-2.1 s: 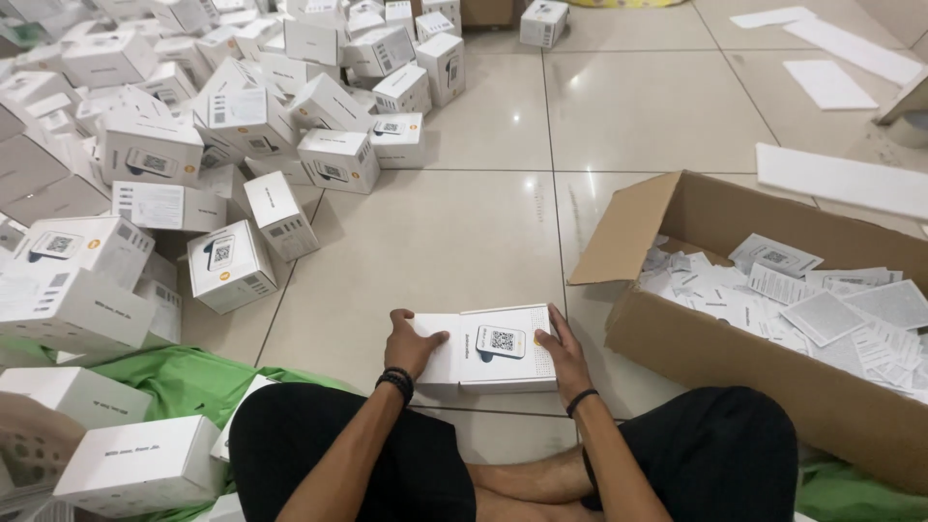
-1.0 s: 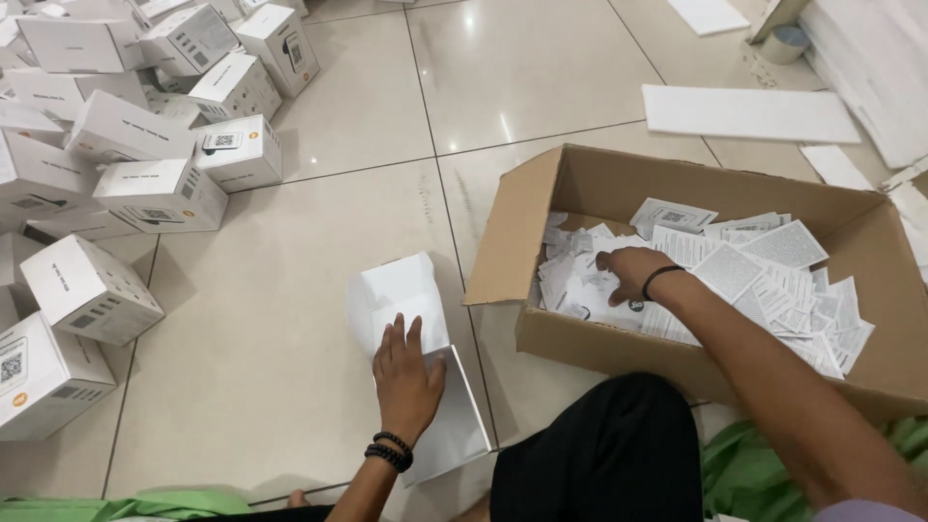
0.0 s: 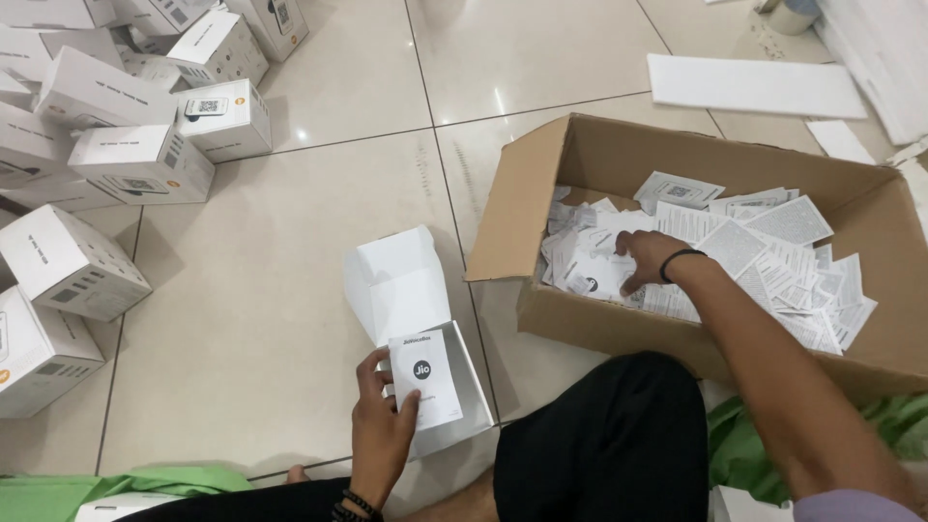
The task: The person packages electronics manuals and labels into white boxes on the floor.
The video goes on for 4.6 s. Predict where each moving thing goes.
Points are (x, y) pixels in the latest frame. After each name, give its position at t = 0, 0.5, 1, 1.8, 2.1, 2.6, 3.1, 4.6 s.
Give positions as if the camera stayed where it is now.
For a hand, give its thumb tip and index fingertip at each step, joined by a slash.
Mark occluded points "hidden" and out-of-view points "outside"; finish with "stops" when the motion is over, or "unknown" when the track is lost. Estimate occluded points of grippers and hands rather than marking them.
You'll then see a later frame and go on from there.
white product box: (423, 360) (403, 360) (408, 354) (426, 353) stops
Jio manual booklet: (423, 377) (403, 376) (417, 391) hidden hidden hidden hidden hidden
QR code label card: hidden (641, 269) (650, 207) (448, 369) (448, 369) (448, 369) (448, 369) hidden
white cardboard insert with round hole: hidden hidden hidden outside outside outside outside (289, 381)
left hand: (411, 388)/(376, 347) (424, 400)/(414, 366) (388, 394)/(368, 358) outside outside outside outside (345, 374)/(333, 358)
right hand: (622, 286)/(618, 249) (615, 241)/(605, 229) (632, 169)/(634, 161) (273, 388)/(254, 381) outside outside outside (447, 396)/(439, 396)

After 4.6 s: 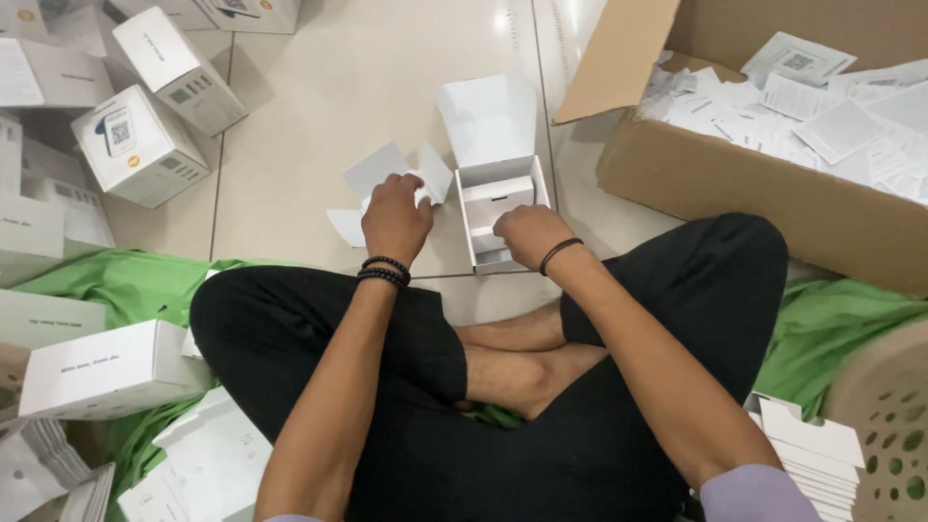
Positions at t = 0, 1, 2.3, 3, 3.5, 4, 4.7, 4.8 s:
white product box: (499, 191) (499, 191) (512, 199) (496, 194) (494, 168) (518, 232) outside outside
white cardboard insert with round hole: (386, 188) (482, 235) (516, 214) (506, 194) (494, 180) hidden hidden hidden
left hand: (429, 200)/(418, 185) (468, 209)/(476, 193) (489, 244)/(474, 181) (493, 216)/(490, 196) (397, 112)/(440, 117) (484, 198)/(469, 168) (308, 112)/(274, 90) (245, 89)/(187, 67)
right hand: (516, 238)/(508, 239) (502, 213)/(507, 165) (544, 189)/(539, 164) (538, 241)/(543, 187) (568, 87)/(522, 91) (551, 163)/(534, 158) (438, 195)/(435, 147) (428, 208)/(424, 161)

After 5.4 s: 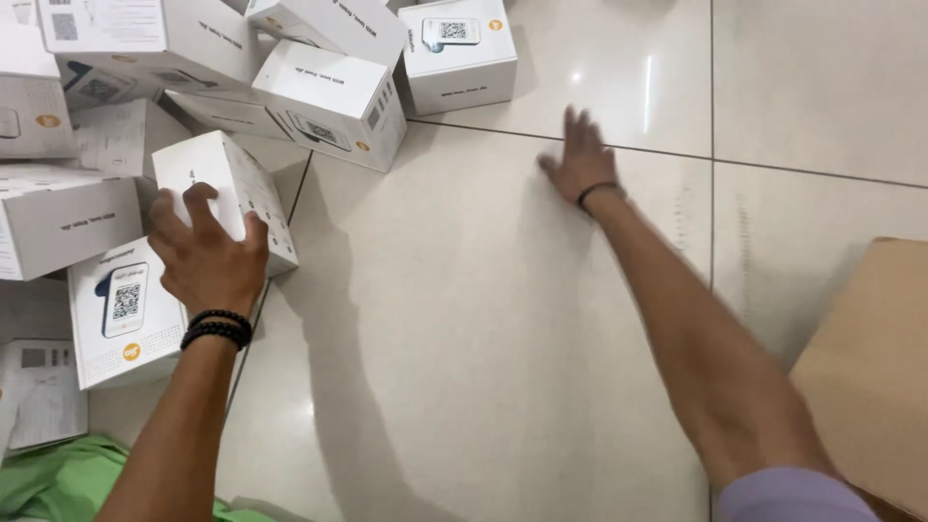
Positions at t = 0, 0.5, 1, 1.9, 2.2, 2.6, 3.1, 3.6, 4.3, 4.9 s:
white product box: (225, 200) (424, 357) outside outside stops
Jio manual booklet: hidden hidden hidden (883, 427) (878, 422) outside (902, 478) (662, 483) stops
bunch of QR labels and leaflets: hidden hidden hidden hidden hidden outside (786, 498) (626, 470) hidden hidden
left hand: (252, 223)/(209, 196) (400, 381)/(384, 321) (490, 478)/(504, 404) outside/(605, 490) outside/(705, 512) outside outside/(792, 500) (609, 450)/(597, 452) outside/(868, 499) outside
right hand: (540, 156)/(572, 108) (543, 389)/(563, 329) outside/(682, 463) (916, 423)/outside (904, 438)/(910, 401) outside outside/(911, 471) (792, 495)/(806, 423) (836, 426)/(823, 399) outside

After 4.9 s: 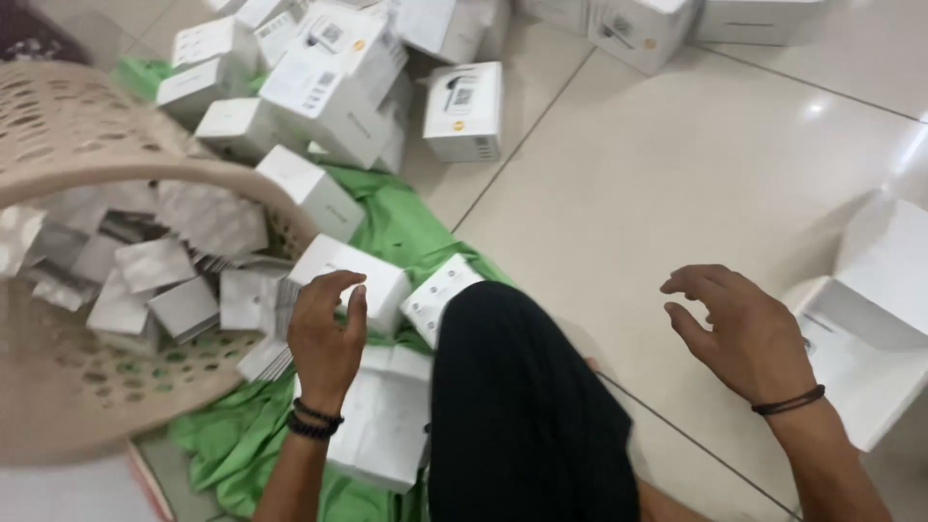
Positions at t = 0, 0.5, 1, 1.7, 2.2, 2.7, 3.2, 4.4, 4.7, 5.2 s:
white cardboard insert with round hole: (246, 299) (245, 292) (374, 327) (758, 430) (660, 356) (631, 306) (659, 326) (630, 352) (635, 357) (642, 372)
folded white cardboard tray: hidden hidden hidden outside outside (816, 348) (824, 366) stops
left hand: (365, 291)/(365, 283) (275, 316)/(259, 304) unknown
right hand: (679, 315)/(677, 296) (480, 315)/(475, 291) (782, 472)/(778, 451) outside outside (816, 376)/(820, 354) (732, 398)/(749, 371) (665, 407)/(664, 355) (666, 397)/(672, 384) (682, 422)/(680, 405)

